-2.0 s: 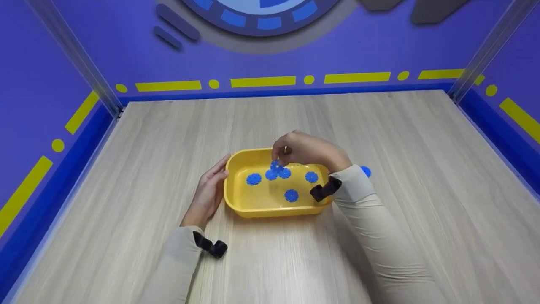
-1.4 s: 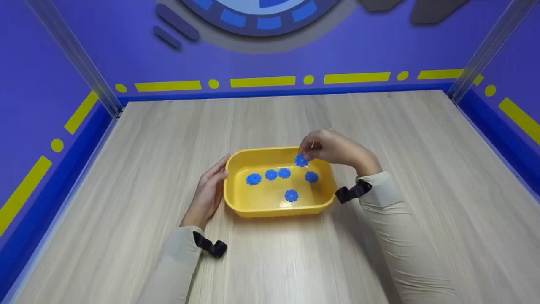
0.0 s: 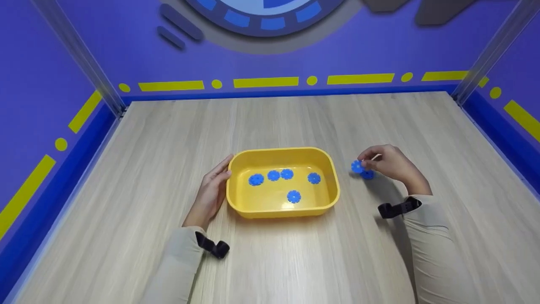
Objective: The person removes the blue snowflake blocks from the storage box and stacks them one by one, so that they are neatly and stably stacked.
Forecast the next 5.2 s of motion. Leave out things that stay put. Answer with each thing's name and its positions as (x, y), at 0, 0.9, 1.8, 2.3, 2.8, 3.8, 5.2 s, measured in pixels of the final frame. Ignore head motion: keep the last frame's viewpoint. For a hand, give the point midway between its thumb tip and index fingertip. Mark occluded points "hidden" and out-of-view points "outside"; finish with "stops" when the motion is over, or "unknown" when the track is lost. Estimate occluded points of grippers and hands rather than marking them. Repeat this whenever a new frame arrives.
right hand: (364, 165) (373, 170) (373, 171) (370, 166) (356, 159) (308, 156) (276, 182)

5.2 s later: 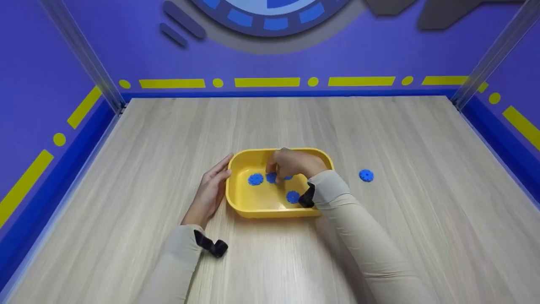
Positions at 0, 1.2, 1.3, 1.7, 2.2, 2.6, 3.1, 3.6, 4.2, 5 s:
blue snowflake block: (272, 177) (274, 182) (275, 181) (277, 178) (288, 172) (299, 166) (318, 162) (336, 161) (354, 167) (367, 172)
right hand: (276, 182) (277, 182) (278, 181) (281, 177) (291, 172) (303, 166) (322, 162) (342, 161) (360, 167) (373, 172)

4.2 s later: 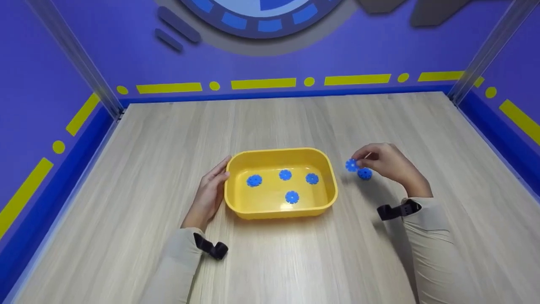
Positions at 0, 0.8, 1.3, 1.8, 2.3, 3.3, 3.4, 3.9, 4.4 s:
blue snowflake block: (352, 165) (365, 170) stops
right hand: (357, 165) (371, 170) (372, 170) (374, 170) (371, 165) (338, 154) (332, 153) (303, 156) (272, 166)

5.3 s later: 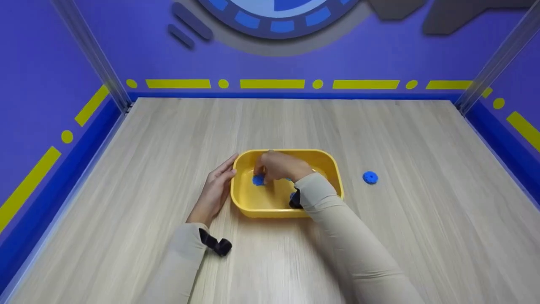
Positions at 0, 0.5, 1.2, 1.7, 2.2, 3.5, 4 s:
blue snowflake block: (259, 180) (262, 182) (270, 181) (280, 175) (295, 168) (345, 163) (357, 169)
right hand: (263, 183) (264, 184) (272, 180) (281, 174) (295, 169) (349, 162) (360, 167)

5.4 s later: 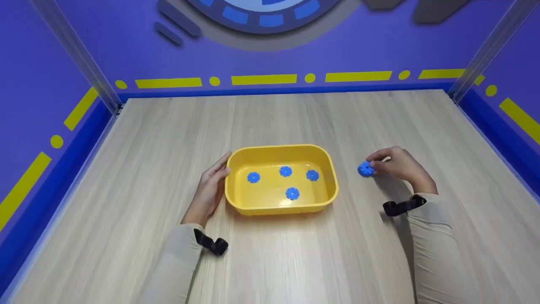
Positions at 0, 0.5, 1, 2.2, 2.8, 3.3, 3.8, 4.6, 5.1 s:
right hand: (372, 167) (373, 166) (374, 164) (331, 150) (295, 155) (270, 167) (256, 178) (260, 185) (262, 182)

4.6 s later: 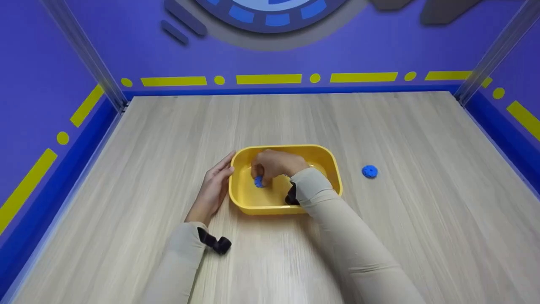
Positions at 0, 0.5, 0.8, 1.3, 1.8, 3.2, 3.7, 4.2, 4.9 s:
blue snowflake block: (259, 182) (265, 181) (266, 180) (271, 175) (283, 170) (326, 160) (338, 161) (350, 164) (362, 169)
right hand: (264, 185) (266, 182) (267, 180) (273, 175) (285, 169) (330, 159) (343, 161) (355, 164) (368, 168)

